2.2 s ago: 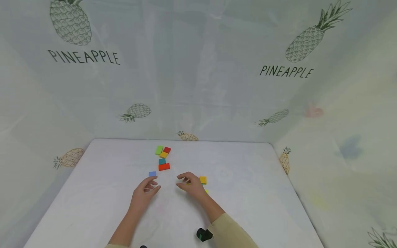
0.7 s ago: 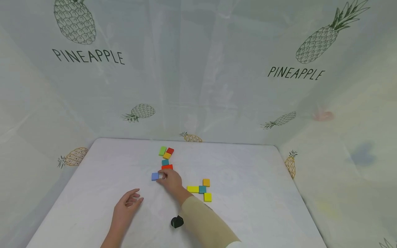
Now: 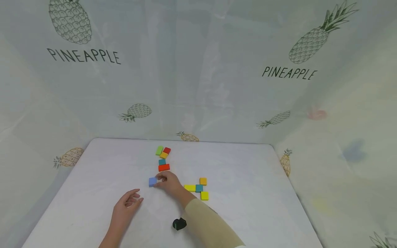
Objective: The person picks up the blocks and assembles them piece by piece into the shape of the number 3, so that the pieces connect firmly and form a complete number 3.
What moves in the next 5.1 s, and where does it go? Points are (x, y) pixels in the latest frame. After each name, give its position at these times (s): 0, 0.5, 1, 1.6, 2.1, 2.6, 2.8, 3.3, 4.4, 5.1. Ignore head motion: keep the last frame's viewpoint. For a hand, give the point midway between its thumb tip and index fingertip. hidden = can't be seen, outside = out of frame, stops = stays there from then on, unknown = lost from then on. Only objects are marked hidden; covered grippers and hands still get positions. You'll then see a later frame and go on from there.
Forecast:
light blue square block: (153, 182) (159, 187) (174, 188) (196, 190) (204, 199) (206, 203) (205, 204) stops
left hand: (139, 196) (148, 193) (160, 189) (180, 188) (185, 189) stops
right hand: (153, 184) (159, 190) (175, 191) (198, 194) (206, 203) (208, 207) (208, 208) stops

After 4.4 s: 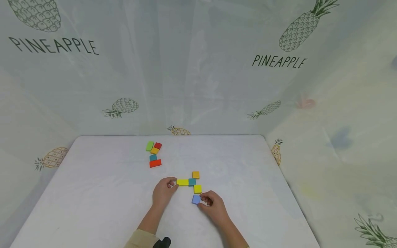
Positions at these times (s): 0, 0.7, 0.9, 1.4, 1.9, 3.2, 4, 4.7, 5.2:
left hand: (177, 186) (177, 186) (177, 186) (177, 186) (177, 185) (168, 177) (156, 167) stops

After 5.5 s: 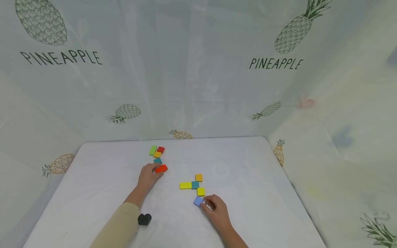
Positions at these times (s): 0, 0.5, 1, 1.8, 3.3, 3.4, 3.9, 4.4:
red rectangular block: (161, 169) (170, 176) (176, 185) (181, 197) (188, 207) stops
left hand: (161, 171) (171, 178) (178, 189) (184, 201) (190, 212) stops

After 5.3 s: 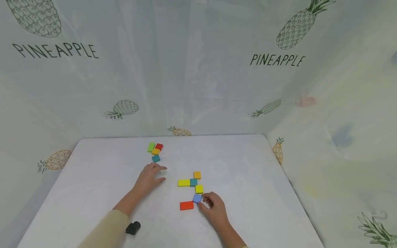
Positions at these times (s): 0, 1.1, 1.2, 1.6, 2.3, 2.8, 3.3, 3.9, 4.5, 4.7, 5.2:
teal square block: (156, 158) (156, 158) (156, 158) (155, 158) (162, 169) (166, 181) (170, 191) (173, 201) (175, 207) stops
left hand: (165, 176) (156, 160) (156, 160) (156, 160) (164, 170) (169, 183) (173, 194) (176, 205) (178, 211) stops

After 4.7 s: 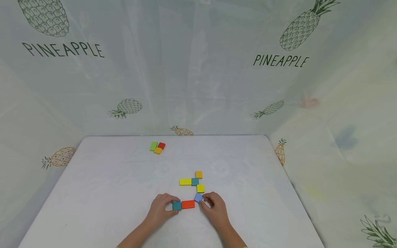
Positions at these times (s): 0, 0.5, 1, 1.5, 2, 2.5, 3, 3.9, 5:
left hand: (179, 211) (180, 211) (180, 211) (180, 211) (175, 195) (165, 173) (160, 160) (157, 153) (161, 149)

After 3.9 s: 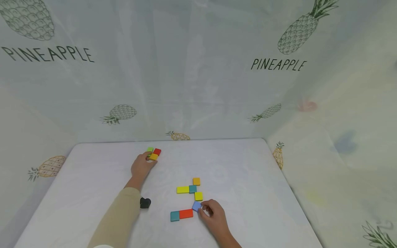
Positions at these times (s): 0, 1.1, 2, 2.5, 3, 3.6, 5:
red square block: (157, 152) (157, 152) (164, 153) (173, 158) (181, 164) (191, 170) (192, 172)
left hand: (152, 159) (156, 155) (165, 155) (175, 160) (184, 167) (193, 172) (191, 172)

